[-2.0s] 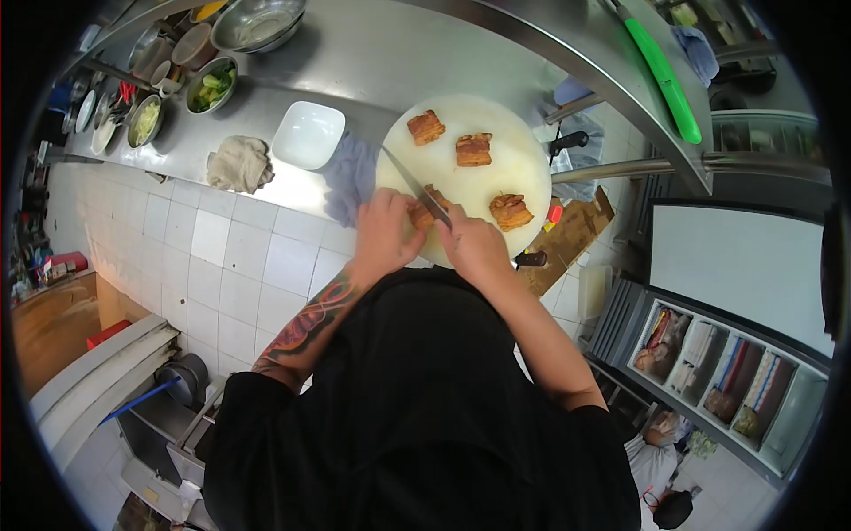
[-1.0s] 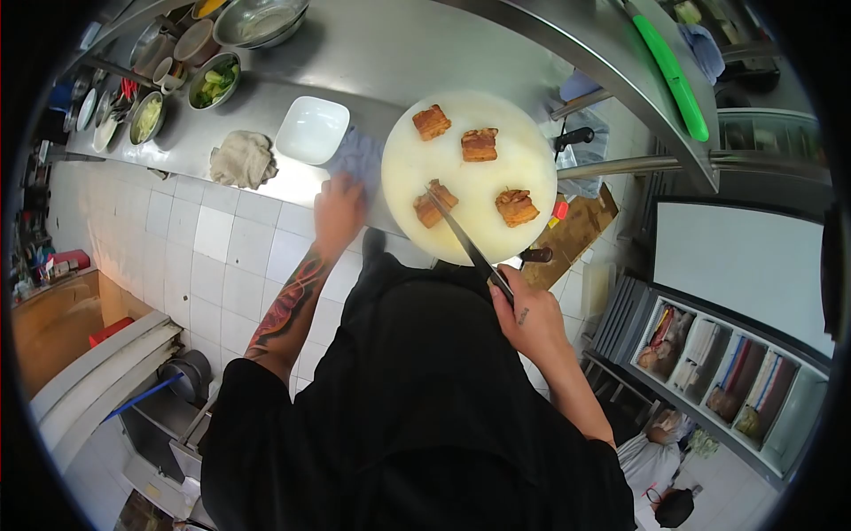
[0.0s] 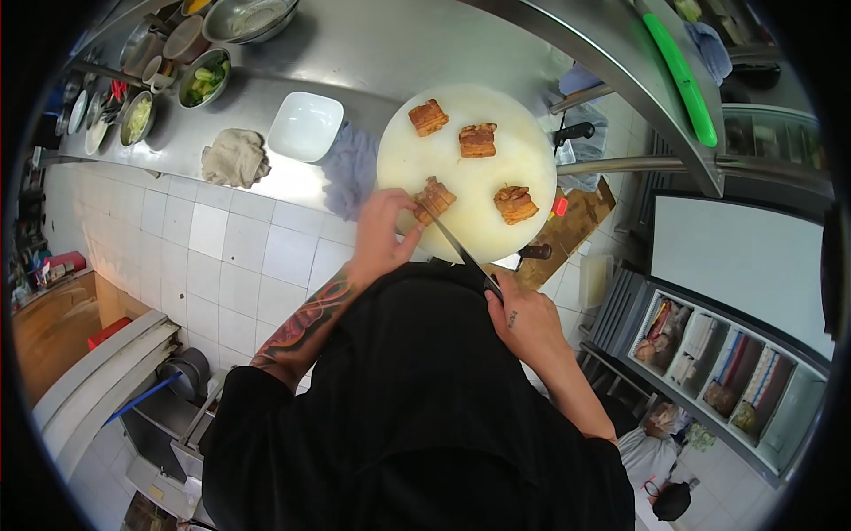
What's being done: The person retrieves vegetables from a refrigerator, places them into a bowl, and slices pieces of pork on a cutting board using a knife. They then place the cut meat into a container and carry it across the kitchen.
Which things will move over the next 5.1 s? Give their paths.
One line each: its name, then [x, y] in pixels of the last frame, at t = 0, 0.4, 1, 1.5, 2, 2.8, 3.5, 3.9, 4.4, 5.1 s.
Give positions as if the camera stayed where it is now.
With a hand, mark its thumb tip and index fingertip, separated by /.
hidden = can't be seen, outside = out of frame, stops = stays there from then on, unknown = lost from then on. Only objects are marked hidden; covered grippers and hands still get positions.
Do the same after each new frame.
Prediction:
kitchen knife with dark handle: [461, 250] [423, 205] [504, 214] [508, 238] [529, 235] [519, 254] [521, 247] [505, 192] [517, 253] [489, 187]
fried pork belly piece: [433, 200] [435, 198] [434, 203] hidden hidden [413, 181] stops
fried pork belly piece: [479, 139] [479, 139] [479, 139] [479, 139] [485, 159] [489, 209] stops
left hand: [418, 223]/[413, 202] [417, 223]/[412, 205] [416, 217]/[441, 166] [400, 190]/[467, 183] [476, 169]/[499, 126] [485, 223]/[489, 187] [483, 220]/[483, 190] [485, 221]/[485, 187] [478, 228]/[477, 195] [477, 226]/[477, 193]
right hand: [492, 291]/[501, 275] [449, 243]/[464, 242] [518, 258]/[521, 247] [522, 275]/[525, 268] [541, 269]/[546, 256] [532, 294]/[539, 283] [538, 286]/[548, 286] [526, 225]/[536, 220] [537, 293]/[544, 279] [503, 218]/[515, 219]

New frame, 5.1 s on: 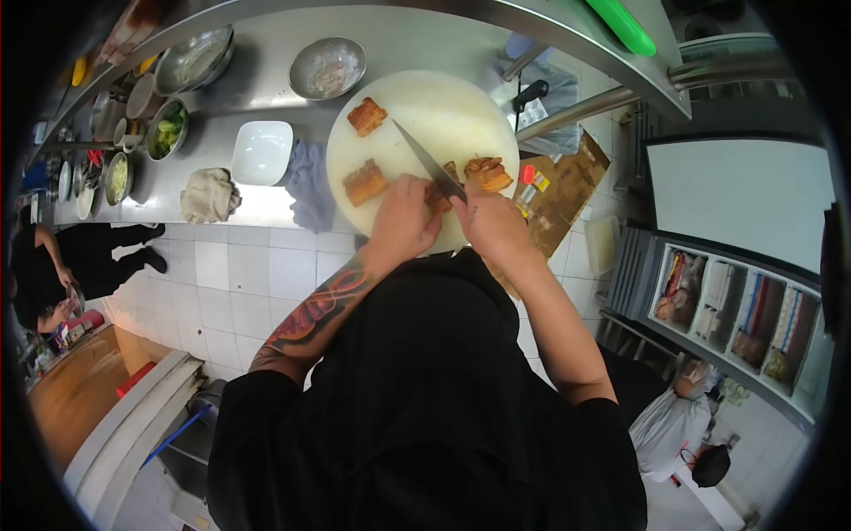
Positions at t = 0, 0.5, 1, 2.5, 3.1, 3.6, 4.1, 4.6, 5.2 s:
kitchen knife with dark handle: [435, 170] [471, 231] [469, 234] [543, 234] [545, 226] [523, 224] [519, 218] [485, 152] [508, 219]
fried pork belly piece: [440, 192] [442, 189] [443, 190] [449, 197] [419, 228] stops
left hand: [437, 213]/[428, 179] [427, 221]/[415, 189] [432, 213]/[421, 187] [430, 215]/[467, 179] [496, 198]/[506, 160] [478, 189]/[473, 150] [475, 189]/[473, 159] [474, 192]/[471, 157] [461, 192]/[456, 152]
right hand: [456, 199]/[471, 197] [502, 271]/[509, 255] [499, 274]/[512, 271] [554, 270]/[554, 271] [553, 257]/[555, 256] [536, 257]/[543, 244] [536, 253]/[544, 247] [501, 184]/[515, 186] [526, 256]/[533, 245]

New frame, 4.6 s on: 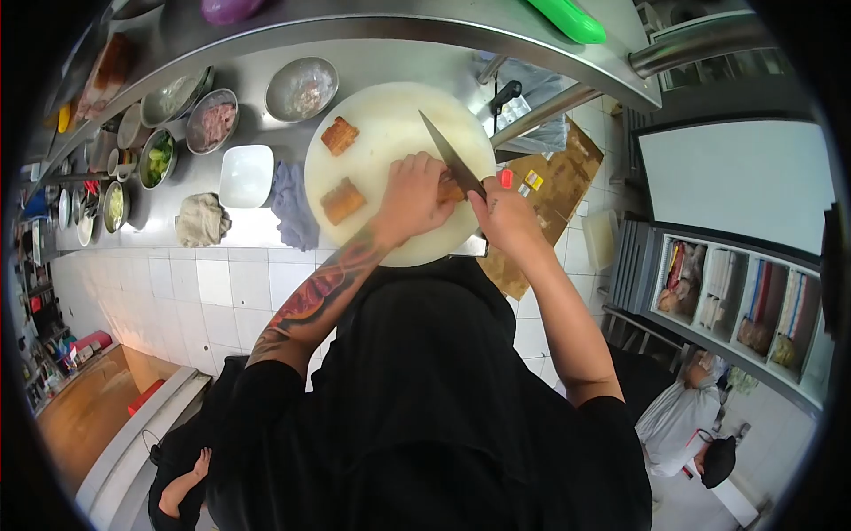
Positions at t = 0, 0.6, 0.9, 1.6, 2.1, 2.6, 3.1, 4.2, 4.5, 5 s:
kitchen knife with dark handle: [455, 162] [479, 229] [478, 227] [450, 178] [461, 180] [470, 228] [465, 223] [419, 111] [429, 117] [429, 117]
left hand: [449, 202]/[443, 168] [435, 204]/[427, 164] [442, 203]/[436, 170] [441, 202]/[433, 170] [439, 201]/[424, 163] [425, 198]/[415, 172] [436, 203]/[429, 176] [450, 213]/[437, 150] [447, 212]/[446, 152] [444, 212]/[437, 150]
right hand: [475, 192]/[490, 193] [502, 264]/[510, 252] [498, 264]/[510, 259] [475, 207]/[488, 210] [482, 216]/[490, 213] [492, 257]/[501, 252] [483, 254]/[496, 257] [466, 147]/[445, 124] [479, 201]/[458, 161] [473, 202]/[460, 155]

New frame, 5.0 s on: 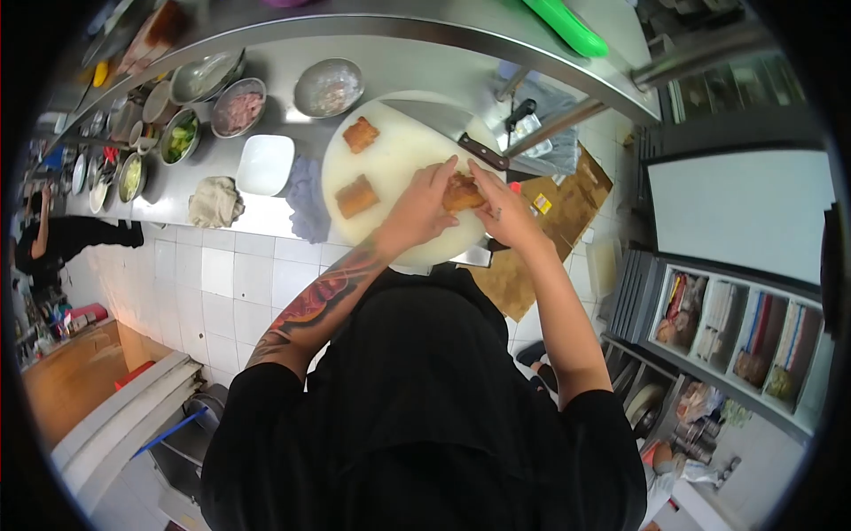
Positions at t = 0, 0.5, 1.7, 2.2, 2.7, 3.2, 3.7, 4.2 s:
fried pork belly piece: [360, 134] [359, 133] [375, 205] [400, 229] [449, 191] [459, 190] [451, 186] [271, 164]
left hand: [453, 216]/[451, 155] [357, 153]/[345, 113] [367, 225]/[351, 200] [401, 253]/[382, 229] [440, 216]/[426, 186] [450, 213]/[439, 180] [447, 209]/[431, 176] [289, 179]/[253, 159]
right hand: [481, 210]/[472, 162] [376, 130]/[362, 104] [397, 198]/[381, 182] [435, 243]/[414, 218] [479, 216]/[465, 181] [493, 211]/[477, 178] [477, 212]/[472, 168] [296, 167]/[266, 139]

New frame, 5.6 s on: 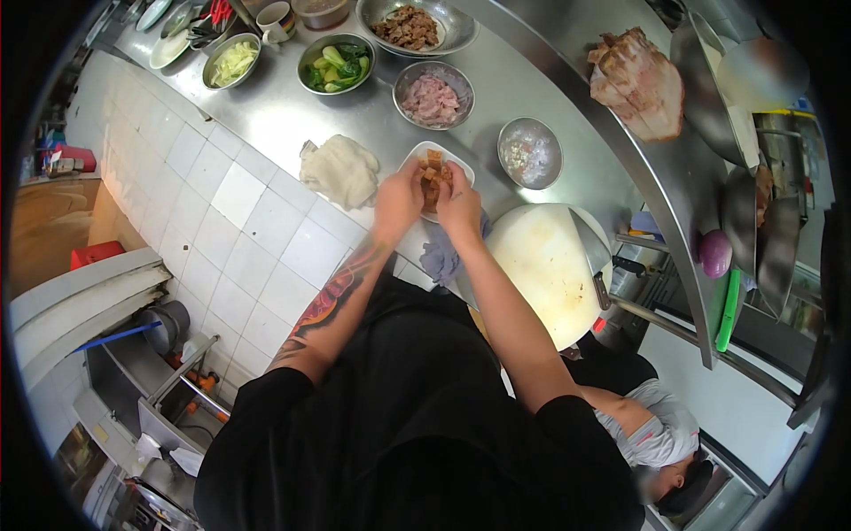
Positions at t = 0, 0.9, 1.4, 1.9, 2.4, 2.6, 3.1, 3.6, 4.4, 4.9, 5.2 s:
fried pork belly piece: [432, 182] [433, 184] [432, 183] [435, 184] [433, 185] [433, 185] [433, 185] [420, 188] [139, 176] [74, 176] [61, 153]
white square bowl: [436, 179] [436, 179] [436, 179] [436, 182] [434, 185] [434, 185] [433, 185] [422, 186] [138, 174] [74, 175] [60, 153]
left hand: [417, 174]/[415, 155] [425, 184]/[428, 163] [431, 182]/[427, 167] [422, 194]/[421, 162] [354, 179]/[363, 159] [345, 186]/[358, 168] [397, 189]/[398, 178] [384, 186]/[388, 181] [132, 199]/[137, 188] [73, 194]/[75, 190] [60, 168]/[62, 165]
right hand: [444, 180]/[449, 159] [449, 183]/[450, 160] [449, 184]/[449, 160] [456, 189]/[460, 161] [461, 243]/[467, 224] [446, 253]/[449, 237] [453, 251]/[452, 238] [467, 218]/[470, 205] [137, 113]/[140, 108] [119, 95]/[122, 96] [75, 82]/[76, 83]

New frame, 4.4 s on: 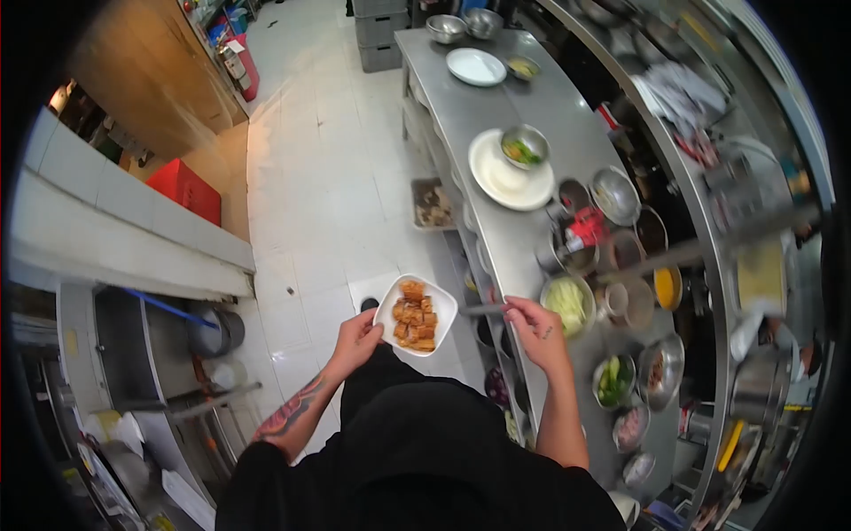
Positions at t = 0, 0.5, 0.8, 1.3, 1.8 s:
fried pork belly piece: [415, 316] [270, 136] [262, 70] [259, 10] outside
white square bowl: [416, 315] [270, 135] [262, 69] [258, 10] outside
left hand: [382, 324]/[389, 311] [251, 154]/[256, 150] [248, 85]/[252, 84] [247, 20]/[249, 20] outside
right hand: [516, 306]/[511, 293] [419, 149]/[417, 151] [343, 17]/[341, 19] [359, 66]/[360, 71] outside

